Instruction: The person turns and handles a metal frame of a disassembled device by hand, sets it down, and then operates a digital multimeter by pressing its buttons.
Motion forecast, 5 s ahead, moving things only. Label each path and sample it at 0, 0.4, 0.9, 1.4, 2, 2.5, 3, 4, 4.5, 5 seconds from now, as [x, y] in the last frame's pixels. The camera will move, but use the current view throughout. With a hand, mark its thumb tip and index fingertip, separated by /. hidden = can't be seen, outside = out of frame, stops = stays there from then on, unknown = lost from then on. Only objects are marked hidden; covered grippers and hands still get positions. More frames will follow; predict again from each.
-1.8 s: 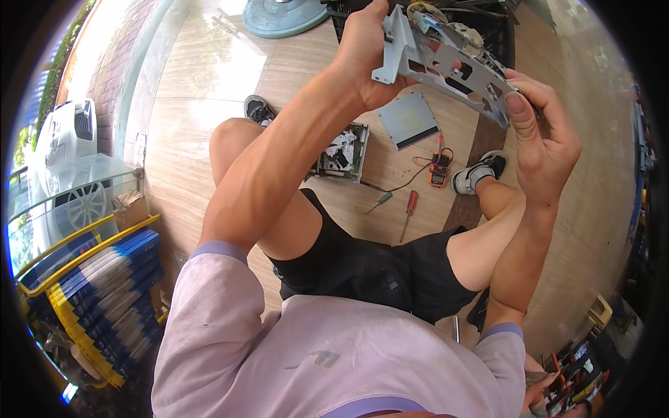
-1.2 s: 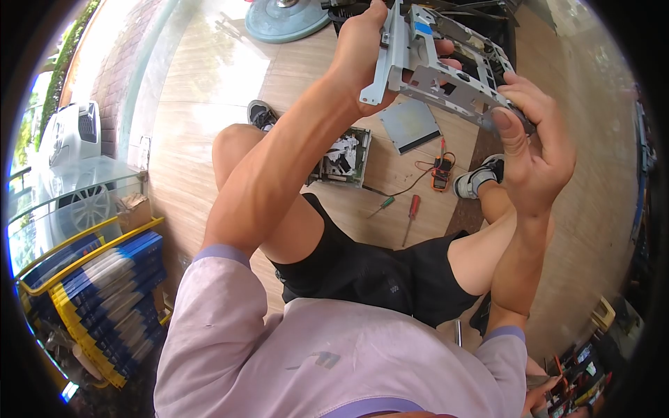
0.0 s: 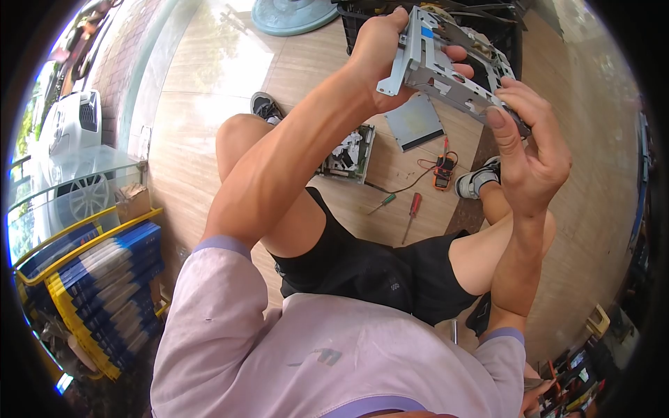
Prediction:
gray metal device frame: [456, 69] [462, 57] [486, 57] [480, 79] [490, 108] [488, 113] [486, 98] [496, 143] [503, 166] [492, 167]
left hand: [400, 13]/[443, 34] outside/[458, 10] outside [380, 16]/[466, 51] [458, 168]/[484, 60] [462, 185]/[481, 58] [460, 144]/[466, 54] [437, 173]/[451, 103] [451, 213]/[475, 127] [446, 207]/[474, 136]
right hand: [486, 109]/[502, 96] [488, 129]/[507, 110] [477, 147]/[487, 138] [474, 144]/[478, 135] [477, 147]/[480, 137] [477, 147]/[479, 139] [483, 150]/[487, 142] [556, 207]/[564, 95] [561, 228]/[564, 98] [536, 199]/[556, 108]

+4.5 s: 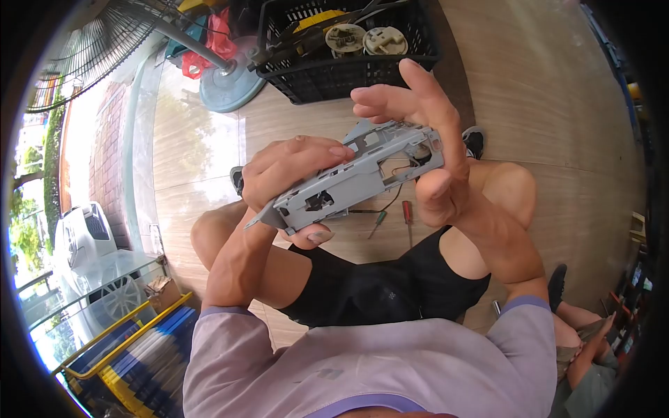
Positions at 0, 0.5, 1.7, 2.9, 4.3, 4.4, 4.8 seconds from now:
gray metal device frame: [353, 180] [351, 184] [349, 130] [340, 130] [338, 139] [344, 141] [357, 122]
left hand: [332, 237]/[337, 152] [335, 232]/[340, 160] [306, 142]/[327, 83] [307, 144]/[302, 103] [300, 81]/[336, 97] [304, 82]/[339, 104] [238, 130]/[319, 77]
right hand: [440, 206]/[403, 63] [402, 190]/[397, 82] [429, 109]/[383, 78] [421, 121]/[392, 84] [373, 171]/[366, 121] [379, 172]/[380, 110] [388, 139]/[400, 96]

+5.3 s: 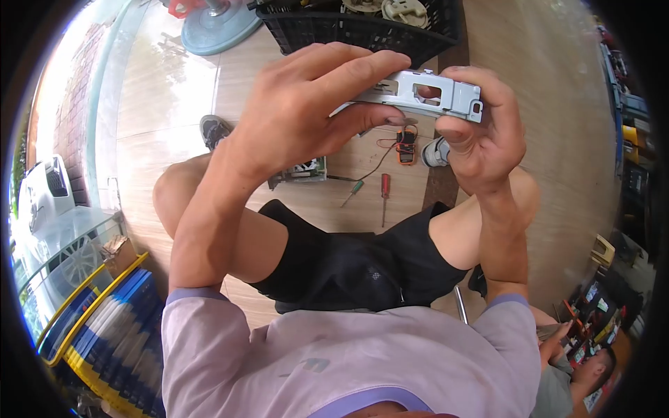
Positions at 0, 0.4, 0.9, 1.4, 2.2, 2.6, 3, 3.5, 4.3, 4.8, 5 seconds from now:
gray metal device frame: [408, 92] [403, 93] [405, 95] [394, 94] [389, 91] [390, 91] [390, 88] [394, 98] [408, 135] [408, 131] [407, 126]
left hand: [379, 115]/[407, 61] [375, 109]/[404, 61] [370, 113]/[399, 68] [373, 113]/[393, 68] [363, 113]/[385, 64] [361, 113]/[380, 63] [358, 107]/[380, 57] [373, 132]/[383, 80] [424, 149]/[415, 145] [419, 138]/[418, 140] [412, 136]/[413, 139]
right hand: [431, 127]/[453, 72] [423, 133]/[442, 72] [420, 130]/[436, 75] [418, 130]/[433, 67] [416, 123]/[427, 70] [412, 125]/[430, 59] [419, 107]/[441, 48] [432, 102]/[439, 57] [433, 109]/[441, 72] [429, 108]/[444, 67] [426, 105]/[443, 66]

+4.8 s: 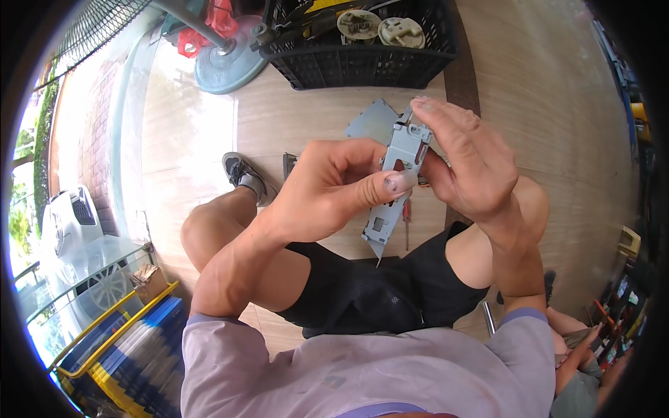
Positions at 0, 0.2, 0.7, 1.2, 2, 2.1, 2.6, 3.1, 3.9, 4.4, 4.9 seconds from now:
gray metal device frame: [397, 172] [396, 168] [398, 167] [401, 161] [390, 192] [389, 195] [400, 176] [396, 202] [358, 129] [340, 121] [351, 112]
left hand: [403, 182]/[409, 179] [398, 180]/[405, 178] [397, 175]/[408, 171] [400, 174]/[409, 175] [400, 179]/[402, 184] [403, 181]/[407, 185] [408, 184]/[412, 181] [404, 190]/[409, 189] [338, 73]/[367, 94] [307, 66]/[344, 81] [309, 61]/[347, 78]
right hand: [421, 143]/[423, 105] [418, 141]/[421, 104] [418, 142]/[425, 106] [420, 141]/[421, 106] [427, 145]/[407, 114] [428, 145]/[409, 116] [433, 142]/[412, 114] [429, 145]/[411, 118] [385, 166]/[388, 129] [373, 201]/[367, 120] [357, 165]/[367, 96]

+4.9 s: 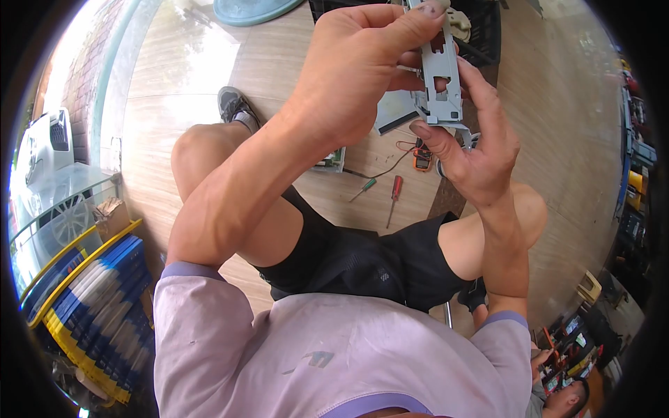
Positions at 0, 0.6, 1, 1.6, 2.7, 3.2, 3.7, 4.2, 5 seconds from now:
gray metal device frame: [440, 68] [436, 65] [439, 63] [436, 74] [476, 82] [498, 86] [491, 81] [494, 91] [497, 96]
left hand: [431, 0]/[446, 35] [421, 2]/[442, 33] outside/[448, 31] [441, 24]/[451, 54] [495, 67]/[478, 50] [478, 135]/[479, 56] [488, 123]/[472, 41] [478, 117]/[484, 55] [475, 121]/[488, 61]
right hand: [416, 123]/[458, 61] [412, 118]/[456, 57] [411, 123]/[456, 56] [413, 153]/[459, 50] [485, 94]/[503, 37] [515, 93]/[543, 62] [543, 115]/[550, 72] [549, 121]/[558, 84] [532, 121]/[593, 99]

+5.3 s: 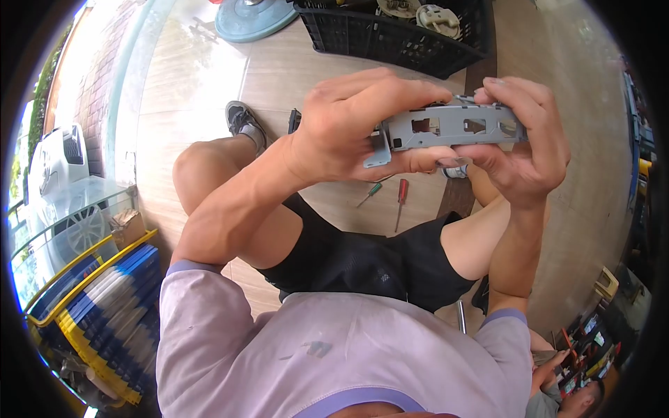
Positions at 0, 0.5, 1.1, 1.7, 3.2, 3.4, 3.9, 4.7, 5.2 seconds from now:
gray metal device frame: [452, 125] [446, 119] [447, 117] [447, 114] [441, 105] [442, 107] [446, 111] [449, 125] [455, 119]
left hand: [439, 161]/[450, 93] [439, 164]/[438, 89] [443, 158]/[424, 88] [437, 162]/[403, 89] [433, 139]/[400, 82] [432, 143]/[401, 85] [430, 139]/[400, 91] [410, 142]/[376, 82] [423, 154]/[399, 78]
right hand: [454, 147]/[490, 82] [447, 139]/[482, 85] [453, 135]/[486, 86] [456, 139]/[537, 51] [469, 98]/[489, 85] [472, 99]/[491, 84] [474, 101]/[498, 84] [483, 186]/[497, 103] [489, 172]/[507, 102]

